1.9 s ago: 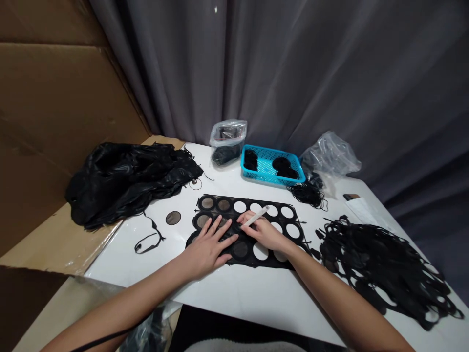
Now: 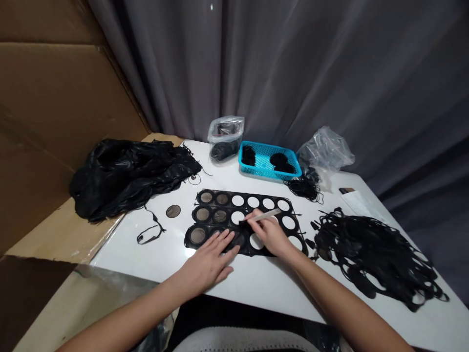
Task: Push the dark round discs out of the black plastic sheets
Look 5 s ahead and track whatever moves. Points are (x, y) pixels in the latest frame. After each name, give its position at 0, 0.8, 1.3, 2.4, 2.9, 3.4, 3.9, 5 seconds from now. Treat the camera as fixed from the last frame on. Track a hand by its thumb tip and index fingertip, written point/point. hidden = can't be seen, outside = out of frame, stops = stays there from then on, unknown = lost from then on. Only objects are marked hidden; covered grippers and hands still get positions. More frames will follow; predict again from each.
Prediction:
white pen-shaped craft knife: (265, 215) (253, 217) (245, 218) (249, 212) (235, 206) (233, 210) (233, 211) (410, 243)
dark round disc: (217, 238) (217, 238) (217, 238) (226, 224) hidden hidden hidden hidden
dark round disc: (220, 216) (220, 216) (220, 216) (220, 216) (219, 218) (218, 218) (218, 219) (368, 242)
left hand: (231, 263)/(240, 245) (226, 272)/(239, 252) (219, 272)/(227, 248) (207, 274)/(218, 256) (214, 240)/(217, 227) (212, 243)/(218, 229) (212, 243)/(218, 230) (200, 192)/(198, 189)
right hand: (251, 218)/(247, 223) (238, 249)/(235, 253) (234, 222)/(231, 226) (235, 216)/(231, 220) (223, 214)/(223, 218) (220, 219)/(223, 224) (220, 219)/(223, 224) (376, 239)/(375, 243)

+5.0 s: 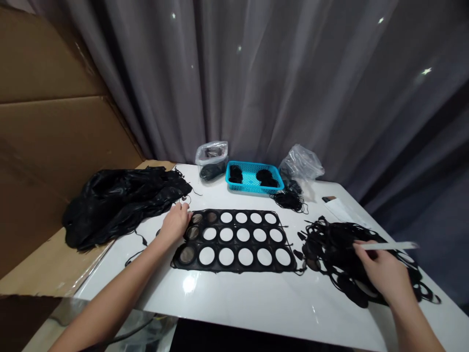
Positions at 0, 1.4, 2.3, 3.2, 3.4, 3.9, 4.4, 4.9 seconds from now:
white pen-shaped craft knife: (387, 245) (221, 210) (206, 211) (219, 193) (212, 210) (204, 228) (204, 229) (219, 210)
dark round disc: (196, 218) (196, 218) (193, 220) (212, 196) hidden hidden hidden hidden
dark round disc: (193, 233) (193, 233) (193, 233) (193, 233) (193, 233) (188, 240) (188, 238) (201, 220)
left hand: (191, 213)/(190, 210) (205, 244)/(205, 226) (203, 245)/(202, 232) (200, 245)/(201, 232) (189, 247)/(191, 238) (190, 261)/(193, 247) stops
right hand: (357, 244)/(359, 248) (210, 219)/(213, 221) (195, 219)/(196, 222) (211, 195)/(210, 199) (203, 211)/(203, 215) (193, 239)/(195, 242) (192, 238)/(195, 241) (206, 212)/(205, 218)

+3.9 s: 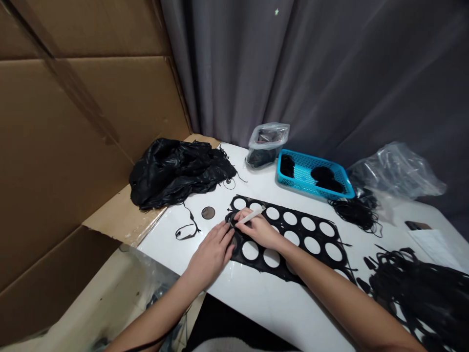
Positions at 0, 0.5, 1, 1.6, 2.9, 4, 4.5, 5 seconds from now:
white pen-shaped craft knife: (251, 215) (251, 215) (270, 200) (250, 239) (333, 224) (388, 292) (390, 277) (375, 254)
dark round disc: (232, 222) (232, 220) (247, 205) hidden hidden hidden hidden hidden
dark round disc: (234, 243) (234, 243) (234, 243) (227, 246) (288, 220) hidden hidden hidden
left hand: (233, 244)/(236, 231) (233, 245)/(236, 230) (232, 243)/(236, 230) (228, 273)/(233, 259) (224, 269)/(232, 258) (321, 295)/(338, 278) (318, 296)/(339, 280) (332, 287)/(339, 266)
right hand: (238, 223)/(241, 226) (237, 222)/(241, 226) (255, 199)/(253, 204) (234, 247)/(234, 254) (301, 216)/(305, 224) (359, 279)/(360, 285) (384, 267)/(373, 263) (346, 248)/(343, 252)

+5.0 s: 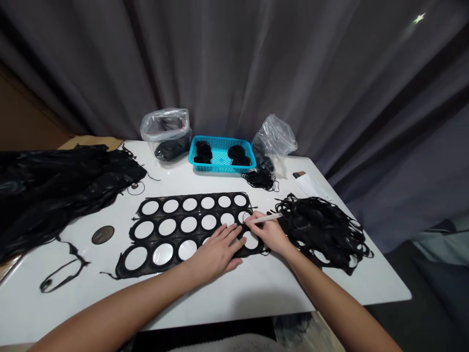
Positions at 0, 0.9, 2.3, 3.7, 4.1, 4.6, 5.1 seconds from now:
white pen-shaped craft knife: (265, 218) (283, 186) (256, 200) (239, 198) (237, 207) (260, 182) (261, 190)
thin black ring: hidden hidden hidden (223, 203) (223, 204) (245, 185) hidden
left hand: (243, 261)/(247, 239) (242, 253)/(246, 233) (237, 238)/(240, 219) (223, 235)/(224, 218) (223, 236)/(224, 217) (221, 236)/(224, 219) (219, 240)/(223, 224)
right hand: (247, 222)/(247, 226) (267, 186)/(270, 193) (241, 204)/(242, 207) (224, 206)/(227, 209) (224, 211)/(223, 213) (251, 182)/(253, 187) (247, 193)/(252, 199)

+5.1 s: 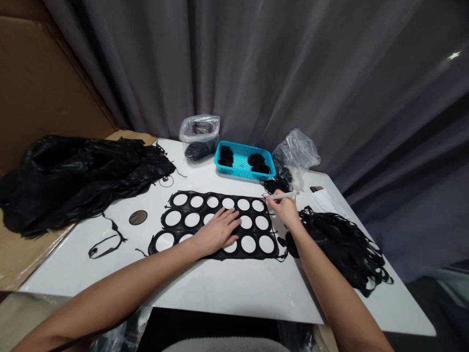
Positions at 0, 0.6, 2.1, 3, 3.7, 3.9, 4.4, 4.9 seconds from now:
white pen-shaped craft knife: (282, 196) (265, 222) (274, 250) (288, 215) (250, 251) (240, 276) (256, 213) (246, 226)
left hand: (237, 237)/(242, 223) (235, 244)/(244, 231) (234, 272)/(248, 254) (230, 278)/(242, 256) (218, 282)/(230, 259) (217, 280)/(231, 259) (222, 268)/(229, 244) (221, 255)/(227, 234)
right hand: (267, 196)/(272, 203) (248, 226)/(249, 230) (253, 250)/(254, 256) (271, 213)/(273, 219) (233, 255)/(235, 262) (232, 265)/(224, 263) (241, 217)/(243, 221) (230, 229)/(232, 234)

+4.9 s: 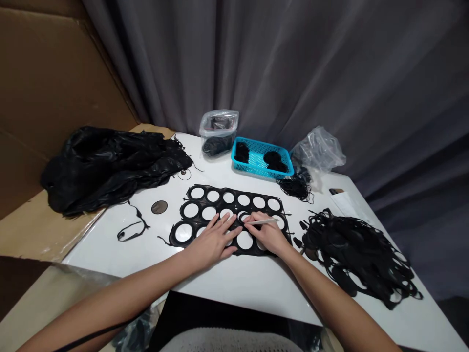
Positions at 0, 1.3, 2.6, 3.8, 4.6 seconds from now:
white pen-shaped craft knife: (262, 222) (259, 201) (243, 199) (225, 197) (226, 193)
left hand: (236, 248)/(242, 229) (239, 232)/(242, 212) (225, 228)/(227, 208) (213, 226)/(210, 207) (213, 227)/(210, 207)
right hand: (246, 223)/(248, 229) (245, 204)/(248, 209) (228, 203)/(231, 207) (212, 202)/(213, 205) (211, 202)/(213, 204)

